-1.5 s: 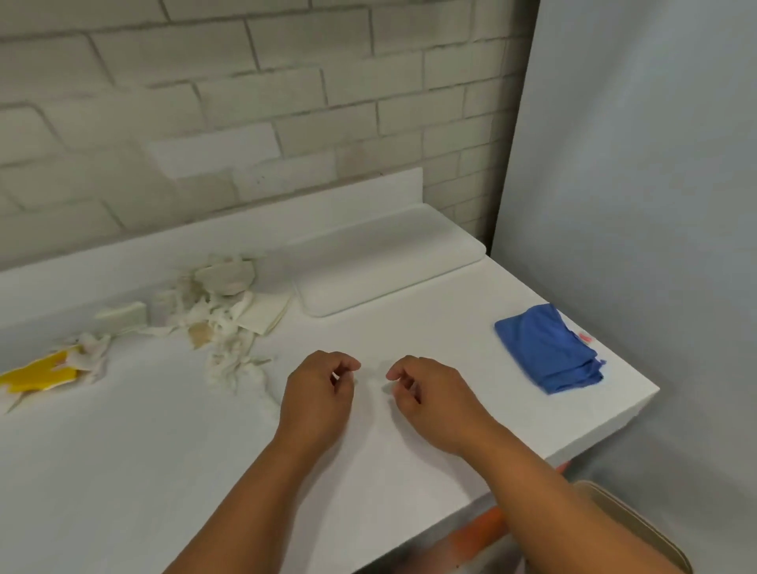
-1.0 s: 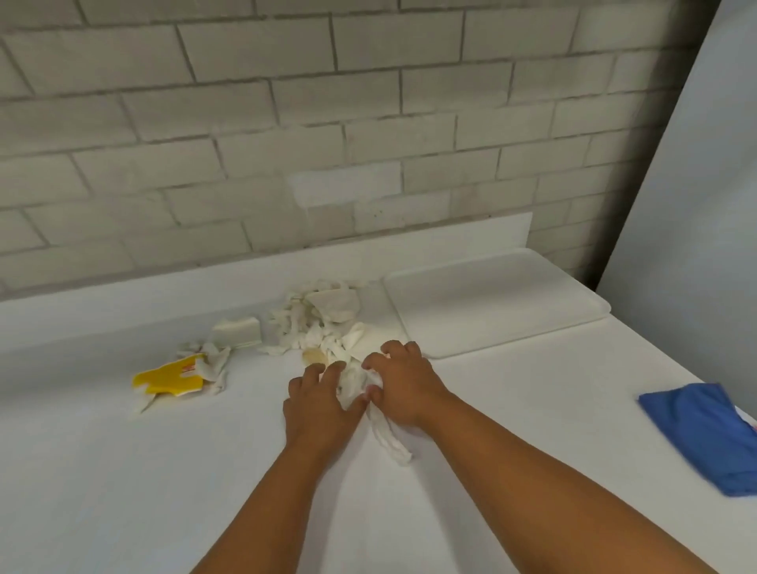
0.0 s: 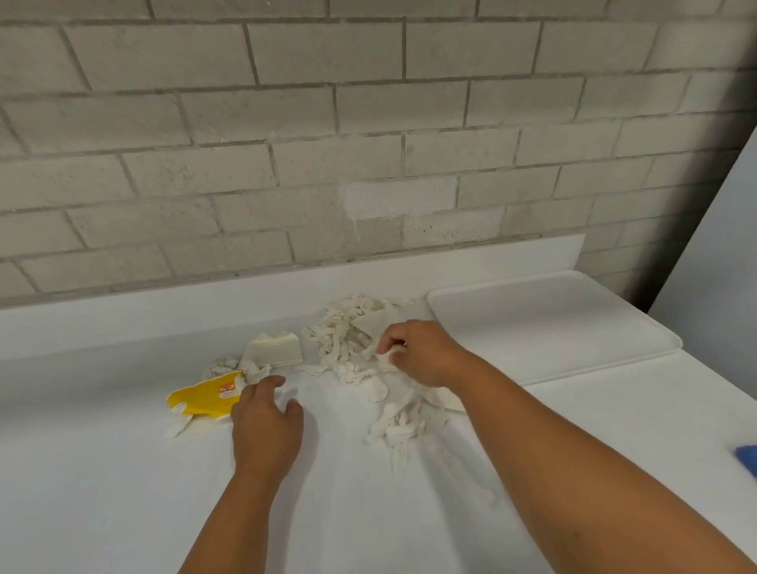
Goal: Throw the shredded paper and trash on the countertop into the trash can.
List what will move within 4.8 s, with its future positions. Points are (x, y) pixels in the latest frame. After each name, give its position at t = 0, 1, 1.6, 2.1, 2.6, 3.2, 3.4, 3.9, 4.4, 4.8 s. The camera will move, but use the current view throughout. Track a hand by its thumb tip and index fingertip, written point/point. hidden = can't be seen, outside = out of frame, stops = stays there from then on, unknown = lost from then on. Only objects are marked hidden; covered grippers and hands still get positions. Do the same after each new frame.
white paper piece with tan scrap: (444, 399) (430, 425) (439, 387) (499, 438) (538, 476) outside outside outside outside outside
long white tissue strip: (432, 456) (432, 456) (410, 473) (435, 479) (420, 459) (638, 485) outside outside outside outside
left hand: (291, 399)/(282, 377) (346, 411)/(342, 406) (349, 420)/(358, 393) (442, 483)/(428, 456) (402, 466)/(408, 471) (660, 483)/(667, 476) outside outside outside outside
right hand: (395, 351)/(380, 351) (433, 469)/(399, 398) (454, 397)/(424, 369) (487, 438)/(480, 415) (536, 475)/(525, 450) outside outside outside outside outside

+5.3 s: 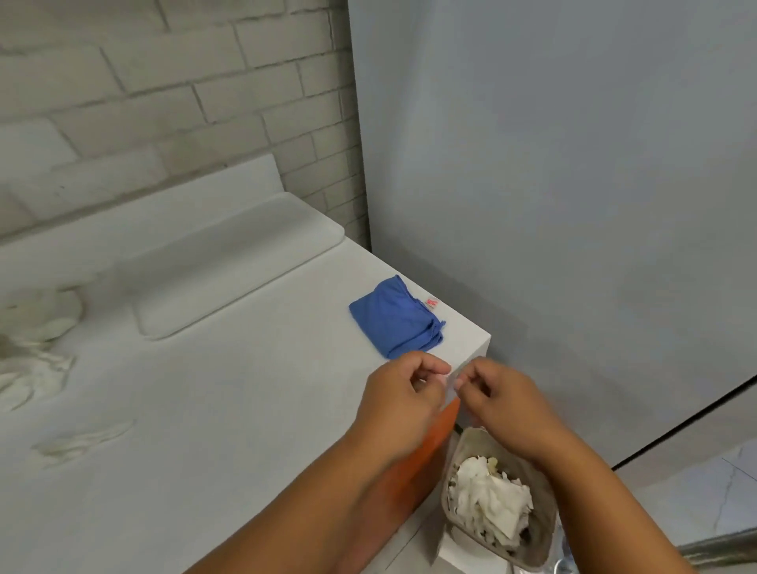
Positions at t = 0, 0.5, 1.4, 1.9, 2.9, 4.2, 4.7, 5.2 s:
crumpled white tissue wad: (30, 376) (30, 376) (6, 413) (19, 435) outside (358, 390) (508, 438) (522, 460)
left hand: (441, 376)/(454, 369) (117, 417)/(131, 408) outside outside outside (330, 429)/(325, 406) (504, 472)/(504, 451) (513, 480)/(514, 466)
right hand: (459, 385)/(459, 394) (226, 403)/(205, 410) outside outside outside (377, 405)/(379, 397) (525, 456)/(529, 445) (540, 472)/(533, 463)

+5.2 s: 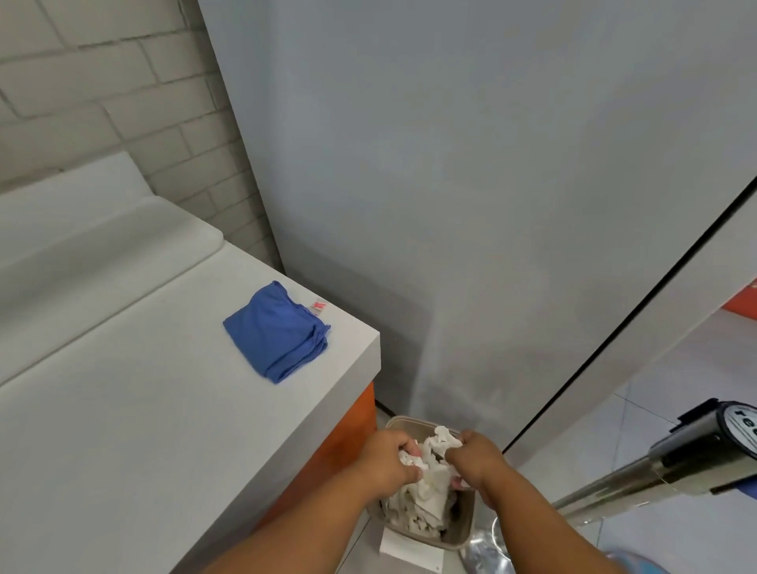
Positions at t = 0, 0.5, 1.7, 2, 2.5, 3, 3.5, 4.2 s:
crumpled white tissue wad: (433, 450) (424, 480) hidden hidden hidden hidden hidden hidden
left hand: (424, 473)/(422, 460) (404, 442)/(410, 434) outside outside outside outside outside outside
right hand: (450, 457)/(445, 449) (441, 439)/(435, 434) outside outside outside outside outside outside

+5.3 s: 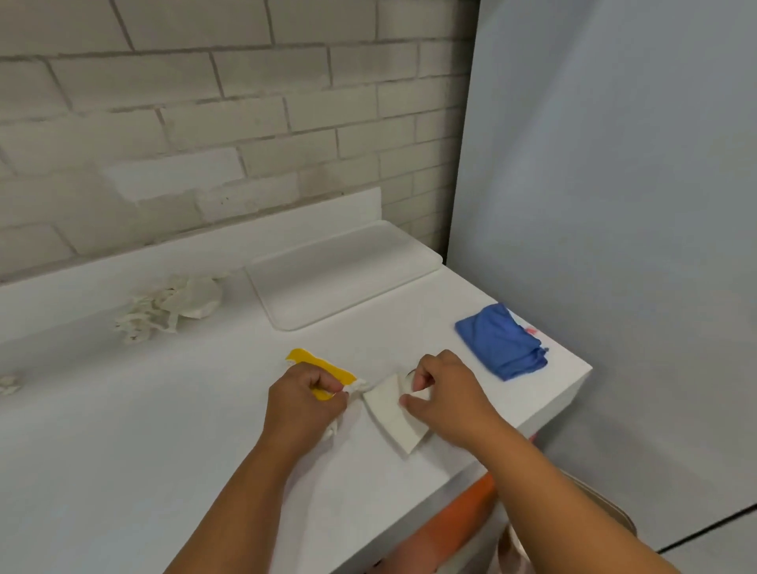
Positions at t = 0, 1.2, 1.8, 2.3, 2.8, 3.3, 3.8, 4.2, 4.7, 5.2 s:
yellow torn wrapper: (322, 370) (546, 450) (552, 517) stops
white paper square: (397, 412) (629, 522) (621, 520) (634, 512) hidden hidden hidden hidden hidden hidden
rounded white paper scrap: (193, 298) (193, 298) (193, 298) (193, 298) (193, 298) (193, 298) (193, 298) (193, 298) (192, 301) (190, 316)
small white tissue bunch: (137, 324) (137, 324) (137, 324) (137, 324) (137, 324) (137, 324) (137, 324) (149, 322) (147, 327) (113, 350)
left hand: (344, 394)/(339, 390) (594, 498)/(596, 496) (587, 502)/(607, 512) (612, 458)/(610, 466) (452, 378)/(467, 378) (198, 375)/(206, 364) (50, 379)/outside (154, 326)/(131, 299) (118, 335)/(141, 314) (100, 349)/(113, 353)
right hand: (400, 395)/(417, 390) (634, 516)/(628, 500) (630, 522)/(621, 507) (619, 457)/(617, 453) (501, 393)/(490, 391) (270, 375)/(249, 363) (207, 374)/(185, 365) (187, 361)/(170, 353) (186, 323)/(181, 291) (185, 323)/(186, 317)

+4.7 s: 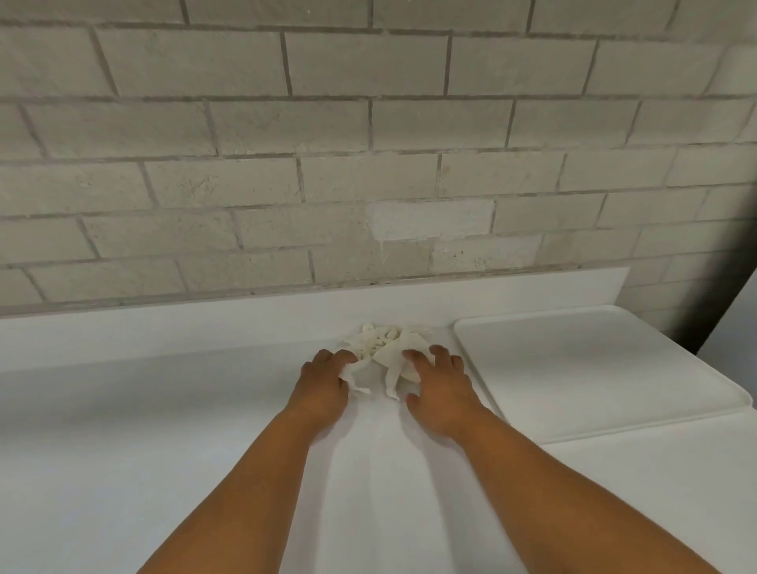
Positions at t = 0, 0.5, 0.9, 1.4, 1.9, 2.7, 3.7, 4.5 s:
rounded white paper scrap: (403, 357) (396, 373) (446, 406) (529, 506) outside outside outside hidden
small white tissue bunch: (355, 374) (330, 396) (340, 388) (404, 430) outside outside outside hidden
left hand: (335, 378)/(356, 359) (325, 395)/(335, 404) (344, 383)/(348, 385) (419, 432)/(422, 437) outside outside outside outside
right hand: (405, 389)/(404, 347) (401, 386)/(399, 376) (442, 428)/(437, 423) (539, 524)/(539, 518) outside outside outside outside

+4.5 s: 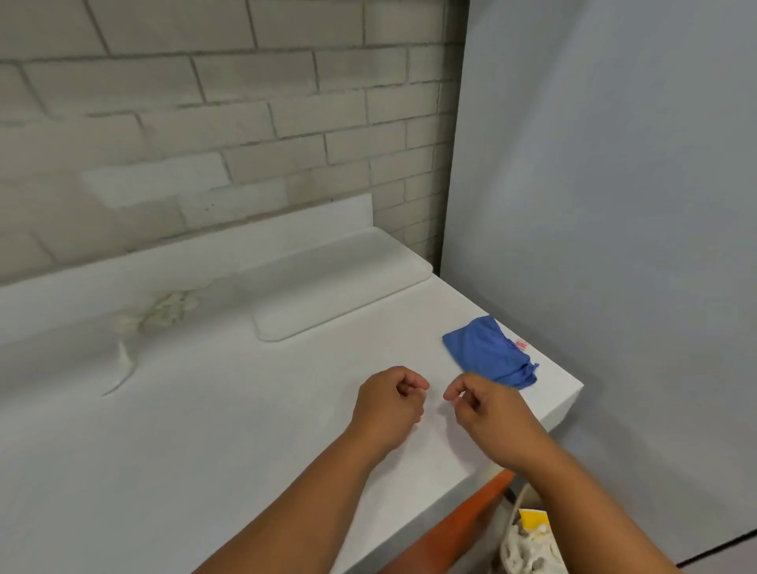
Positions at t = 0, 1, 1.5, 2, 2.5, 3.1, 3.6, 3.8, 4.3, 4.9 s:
tangle of white paper shreds: (154, 317) (154, 317) (156, 312) (153, 331) (135, 359) (134, 366) (185, 376) (239, 385) (444, 408) (611, 491)
left hand: (414, 389)/(427, 385) (141, 341)/(114, 309) (156, 328)/(147, 301) (139, 357)/(141, 308) (96, 405)/(126, 335) (92, 379)/(80, 375) (150, 389)/(132, 390) (214, 391)/(199, 392) (435, 416)/(424, 414) (620, 502)/(603, 491)
right hand: (457, 400)/(444, 402) (167, 332)/(169, 307) (142, 325)/(163, 286) (177, 317)/(166, 321) (169, 353)/(159, 333) (161, 368)/(156, 363) (206, 382)/(210, 376) (252, 393)/(260, 388) (469, 428)/(474, 419) (634, 518)/(637, 511)

